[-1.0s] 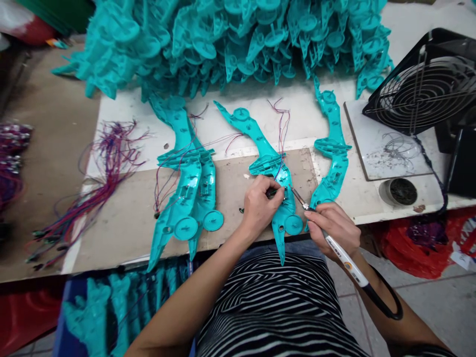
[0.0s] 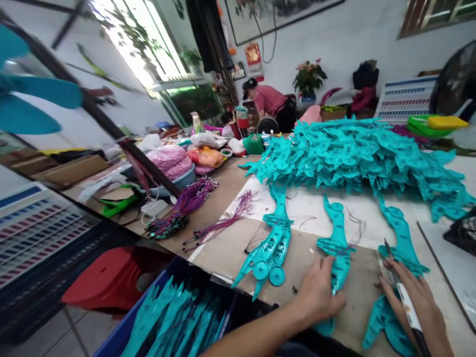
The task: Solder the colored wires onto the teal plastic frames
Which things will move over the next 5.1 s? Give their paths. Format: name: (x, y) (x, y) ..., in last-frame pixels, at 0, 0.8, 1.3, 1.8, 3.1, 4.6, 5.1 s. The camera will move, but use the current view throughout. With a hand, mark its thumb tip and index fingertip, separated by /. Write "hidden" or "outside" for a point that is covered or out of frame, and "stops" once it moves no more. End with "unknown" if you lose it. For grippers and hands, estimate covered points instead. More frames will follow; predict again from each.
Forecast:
white-handled soldering iron: (405, 300) (359, 288) (358, 278) (357, 269) (348, 279) (378, 211) (406, 259)
teal plastic frame: (337, 248) (276, 228) (273, 222) stops
red and blue wire lead: (356, 230) (301, 220) stops
red and blue wire lead: hidden hidden hidden (208, 223) (217, 166) hidden (338, 235)
left hand: (341, 298)/(336, 260) (264, 256)/(269, 233) (198, 229)/(204, 227) (202, 222)/(201, 225) (218, 137)/(213, 137) unknown
right hand: (387, 285)/(384, 260) (342, 274)/(344, 253) unknown

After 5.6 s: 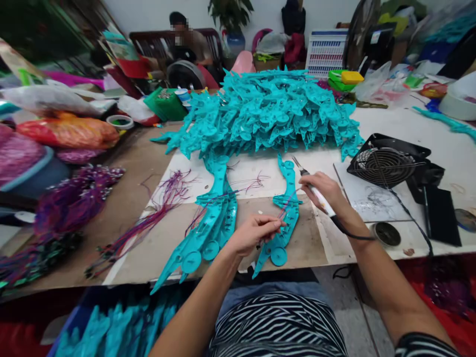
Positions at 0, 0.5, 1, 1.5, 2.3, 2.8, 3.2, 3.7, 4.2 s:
white-handled soldering iron: (316, 192) (305, 215) (302, 233) (349, 248) (346, 272) (341, 273) (343, 274) (347, 275) (362, 273)
red and blue wire lead: (286, 206) (288, 199) (289, 199) (299, 194) stops
left hand: (285, 222)/(285, 226) (287, 215)/(287, 218) (285, 219)/(281, 223) (297, 220)/(298, 222) stops
right hand: (303, 186)/(296, 184) (287, 209)/(289, 200) (290, 225)/(290, 215) (333, 233)/(326, 220) (322, 248)/(316, 241) (320, 250)/(314, 241) (321, 250)/(315, 243) (327, 251)/(320, 242) (345, 246)/(338, 236)

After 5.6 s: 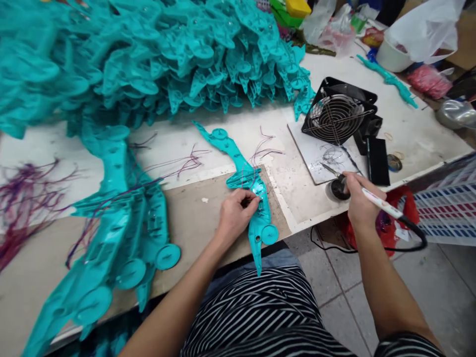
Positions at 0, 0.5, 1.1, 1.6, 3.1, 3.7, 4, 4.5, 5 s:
white-handled soldering iron: (370, 196) (314, 243) (288, 205) (276, 219) (310, 261) (310, 261) (311, 261) (291, 226) (311, 228)
red and blue wire lead: (254, 166) (254, 166) (256, 167) (252, 168) (253, 169) (253, 169) (252, 169) (254, 166) (250, 177)
left hand: (257, 198)/(256, 202) (255, 198)/(256, 202) (253, 200)/(255, 201) (251, 207)/(254, 209) (252, 211)/(253, 216) (252, 211)/(252, 216) (252, 211)/(252, 216) (249, 201)/(234, 189) (246, 218)/(231, 191)
right hand: (346, 178)/(340, 173) (287, 222)/(280, 216) (271, 197)/(268, 189) (259, 207)/(254, 201) (285, 238)/(276, 234) (285, 238)/(276, 235) (286, 237)/(277, 234) (276, 215)/(277, 204) (293, 209)/(296, 199)

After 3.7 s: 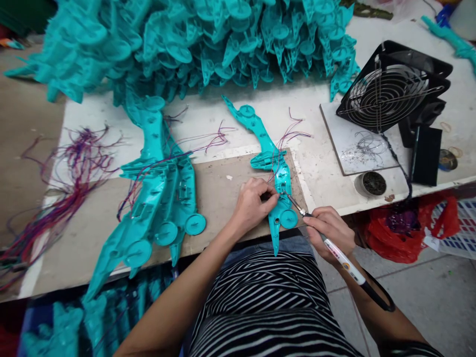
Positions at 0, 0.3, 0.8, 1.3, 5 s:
white-handled soldering iron: (336, 252) (337, 252) (315, 214) (340, 219) hidden
teal plastic frame: (271, 160) (271, 160) (271, 161) (266, 165) (79, 304)
left hand: (275, 194)/(274, 199) (275, 194)/(274, 199) (272, 184)/(259, 169) (269, 200)/(257, 170) (97, 277)/(112, 271)
right hand: (308, 225)/(301, 220) (310, 224)/(303, 219) (301, 201)/(302, 190) (323, 196)/(327, 187) unknown

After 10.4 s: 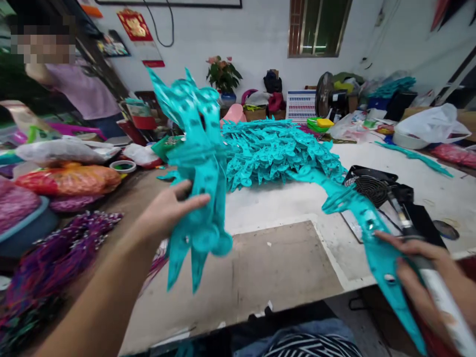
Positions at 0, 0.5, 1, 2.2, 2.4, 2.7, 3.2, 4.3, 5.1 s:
white-handled soldering iron: (431, 278) (339, 273) (337, 267) (328, 253) (336, 249) (325, 241) (315, 246) (305, 238) (271, 237)
teal plastic frame: (190, 164) (287, 241) (236, 249) (235, 248) (239, 244) (248, 242) stops
teal plastic frame: (213, 164) (300, 240) (268, 232) stops
teal plastic frame: (351, 203) (324, 237) (326, 239) (327, 227) (323, 226) (307, 225) stops
red and blue wire lead: hidden hidden hidden hidden hidden hidden (141, 277) (211, 227) (231, 239)
left hand: (215, 196)/(209, 192) (305, 260)/(301, 259) (242, 274)/(235, 263) (265, 271)/(256, 246) (264, 282)/(249, 251) (258, 261)/(246, 238) (132, 306)/(135, 311) (200, 221)/(206, 220) (221, 239)/(234, 234)
right hand: (394, 258)/(400, 248) (325, 256)/(322, 246) (322, 253)/(321, 239) (315, 245)/(316, 235) (319, 245)/(325, 229) (306, 240)/(315, 225) (298, 244)/(306, 233) (283, 227)/(289, 218) (235, 239)/(245, 221)

